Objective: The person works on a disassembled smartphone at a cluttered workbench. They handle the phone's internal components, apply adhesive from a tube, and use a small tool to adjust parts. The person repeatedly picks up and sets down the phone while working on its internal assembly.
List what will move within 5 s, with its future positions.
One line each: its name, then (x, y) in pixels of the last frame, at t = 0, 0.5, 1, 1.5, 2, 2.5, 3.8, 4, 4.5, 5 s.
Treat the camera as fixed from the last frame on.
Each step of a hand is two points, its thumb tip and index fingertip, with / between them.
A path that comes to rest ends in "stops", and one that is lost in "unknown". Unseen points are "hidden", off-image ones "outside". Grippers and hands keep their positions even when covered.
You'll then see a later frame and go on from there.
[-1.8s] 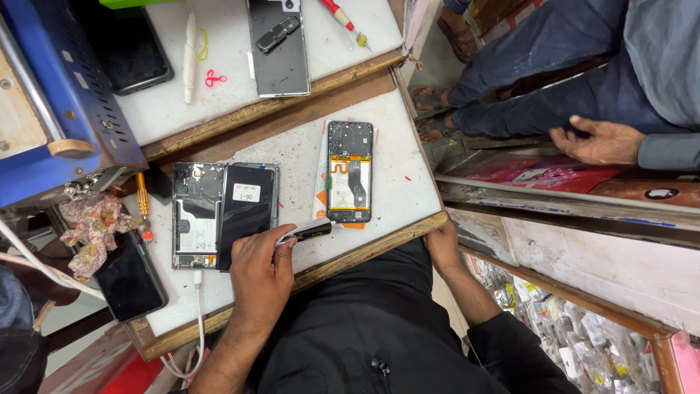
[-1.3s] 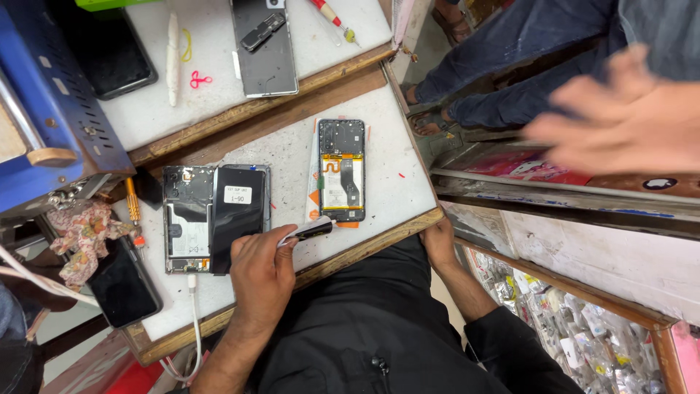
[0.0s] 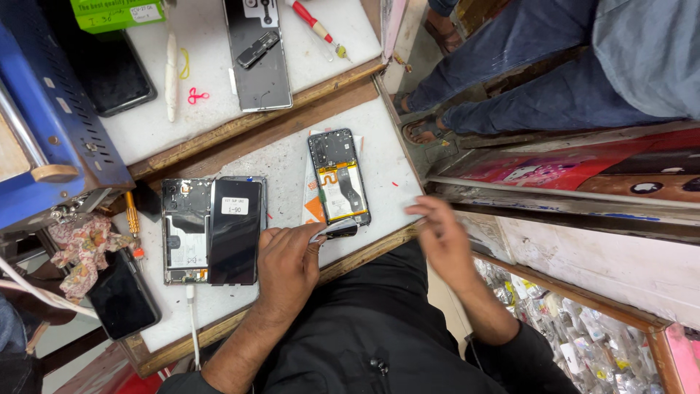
black and yellow glue tube: (336, 231) (346, 230) (376, 243) (396, 254) (368, 261) (367, 262) outside outside (353, 29) (353, 29)
left hand: (319, 236)/(321, 225) (327, 238)/(331, 224) (364, 265)/(363, 235) (373, 248)/(372, 233) (352, 250)/(356, 232) (353, 253)/(353, 236) (281, 262)/(279, 245) (310, 263)/(300, 240) (328, 244)/(309, 200) (252, 176)/(223, 142)
right hand: (423, 222)/(421, 200) (396, 244)/(390, 199) (395, 243)/(374, 222) (401, 242)/(385, 256) (344, 270)/(337, 252) (341, 273)/(332, 256) outside (346, 18)/outside (375, 218)/(381, 172) (374, 224)/(378, 184)

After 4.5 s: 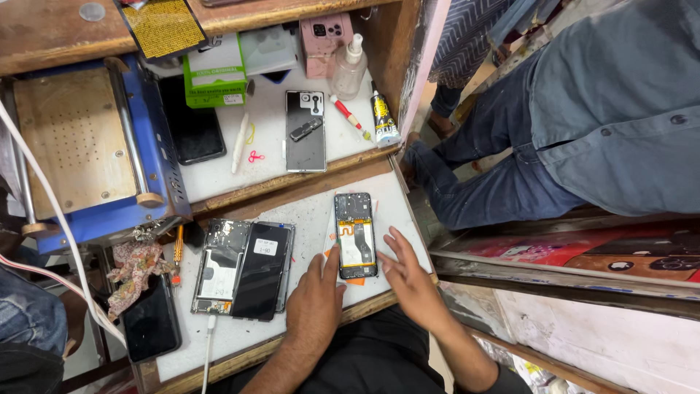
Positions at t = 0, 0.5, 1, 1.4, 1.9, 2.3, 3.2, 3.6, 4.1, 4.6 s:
blue-grey phone back cover: hidden hidden (286, 269) (286, 269) (285, 265) (283, 258) (301, 276) (355, 285) (331, 284) (272, 282)
left hand: (343, 290)/(331, 247) (290, 219)/(273, 190) (192, 275)/(179, 259) (256, 330)/(233, 305) (264, 322)/(250, 281) (259, 324)/(241, 279) (267, 317)/(240, 268) (274, 316)/(254, 271) (271, 307)/(283, 269) (244, 289)/(283, 261)
right hand: (387, 268)/(394, 228) (386, 274)/(391, 239) (391, 274)/(389, 249) (331, 265)/(327, 241) (286, 237)/(285, 219) (285, 226)/(280, 218) (294, 236)/(294, 216) (379, 249)/(374, 218) (382, 241)/(390, 213) (312, 234)/(308, 203)

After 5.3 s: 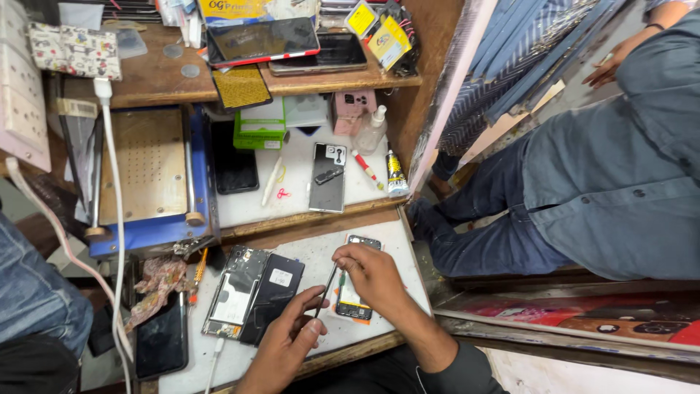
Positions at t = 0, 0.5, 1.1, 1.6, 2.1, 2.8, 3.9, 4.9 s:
blue-grey phone back cover: (325, 293) (330, 299) (346, 313) (331, 317) (316, 310) (259, 295) (297, 303) (324, 309)
left hand: (320, 326)/(320, 289) (335, 321)/(320, 283) (351, 341)/(336, 299) (335, 341)/(322, 298) (316, 331)/(309, 299) (236, 312)/(266, 277) (283, 327)/(300, 281) (314, 333)/(319, 298)
right hand: (340, 259)/(337, 255) (342, 270)/(332, 257) (351, 284)/(345, 270) (353, 266)/(352, 260) (342, 268)/(340, 258) (338, 301)/(334, 304) (314, 297)/(315, 283) (351, 278)/(350, 274)

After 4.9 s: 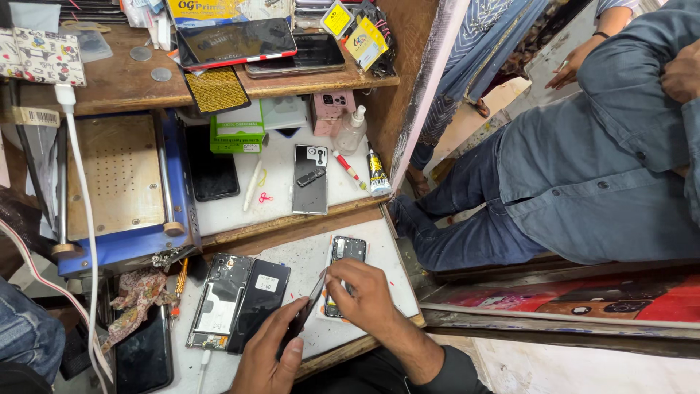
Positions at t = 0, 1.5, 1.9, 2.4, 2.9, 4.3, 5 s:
blue-grey phone back cover: (306, 312) (327, 326) (272, 318) (281, 317) (317, 324) (271, 304) (346, 322)
left hand: (297, 337)/(301, 301) (322, 361)/(321, 319) (253, 345)/(282, 303) (256, 333)/(295, 301) (310, 358)/(310, 317) (242, 322)/(288, 284) (342, 344)/(339, 298)
right hand: (331, 279)/(330, 275) (330, 320)/(331, 313) (430, 269)/(423, 266) (418, 307)/(412, 296) (322, 326)/(320, 320) (447, 297)/(443, 284) (356, 313)/(351, 302)

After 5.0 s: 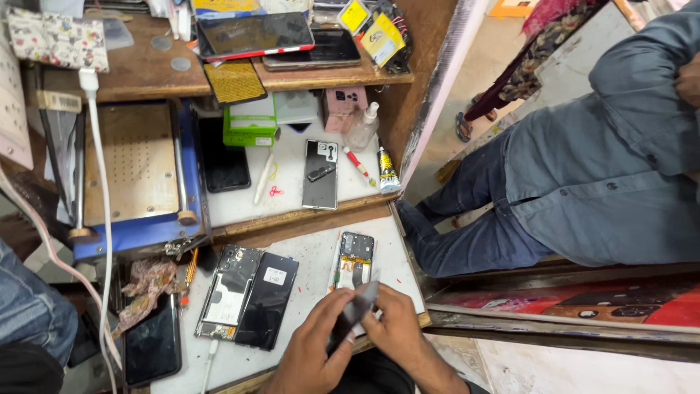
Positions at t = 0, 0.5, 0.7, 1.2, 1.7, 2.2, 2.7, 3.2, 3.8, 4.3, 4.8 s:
blue-grey phone back cover: (352, 315) (353, 325) (322, 323) (292, 342) (307, 364) (265, 343) hidden hidden (338, 308) (344, 309) (274, 264)
left hand: (349, 337)/(346, 291) (346, 358)/(350, 310) (315, 347)/(328, 306) (300, 353)/(314, 327) (295, 358)/(301, 328) (298, 347)/(302, 328) (297, 335)/(312, 318) (327, 317)/(373, 312) (311, 303)/(352, 286) (330, 305)/(350, 284) (246, 262)/(294, 245)
right hand: (362, 307)/(357, 296) (355, 367)/(351, 353) (335, 353)/(335, 357) (318, 354)/(317, 360) (326, 346)/(324, 345) (430, 303)/(427, 304) (409, 327)/(424, 323) (385, 335)/(403, 319) (452, 292)/(454, 268) (436, 273)/(437, 234) (343, 311)/(336, 291)

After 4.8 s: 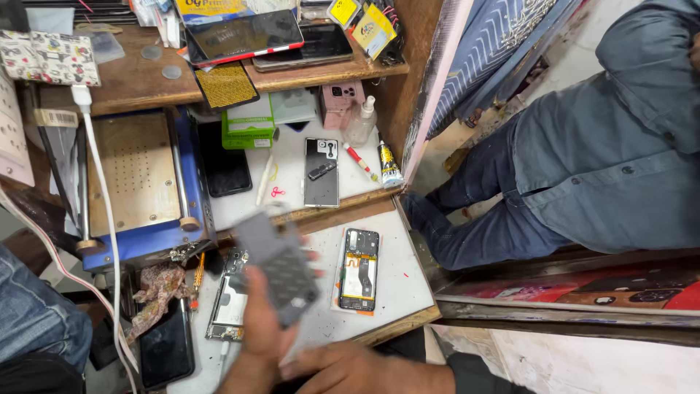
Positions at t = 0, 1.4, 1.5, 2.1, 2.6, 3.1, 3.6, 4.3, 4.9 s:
blue-grey phone back cover: (278, 268) (325, 282) (324, 283) (319, 287) (331, 271) (348, 264) (361, 259) stops
left hand: (250, 268)/(297, 248) (329, 278)/(317, 254) (329, 279)/(317, 255) (324, 284)/(311, 259) (337, 274)/(323, 246) (355, 277)/(339, 247) (374, 276)/(354, 248) (377, 279)/(358, 251) (375, 283)/(359, 252)
right hand: (349, 312)/(341, 293) (386, 312)/(381, 287) (377, 293)/(369, 274) (364, 272)/(347, 260) (368, 279)/(354, 267) (370, 302)/(359, 277) (370, 304)/(373, 290) (396, 292)/(387, 269) (392, 278)/(386, 252)

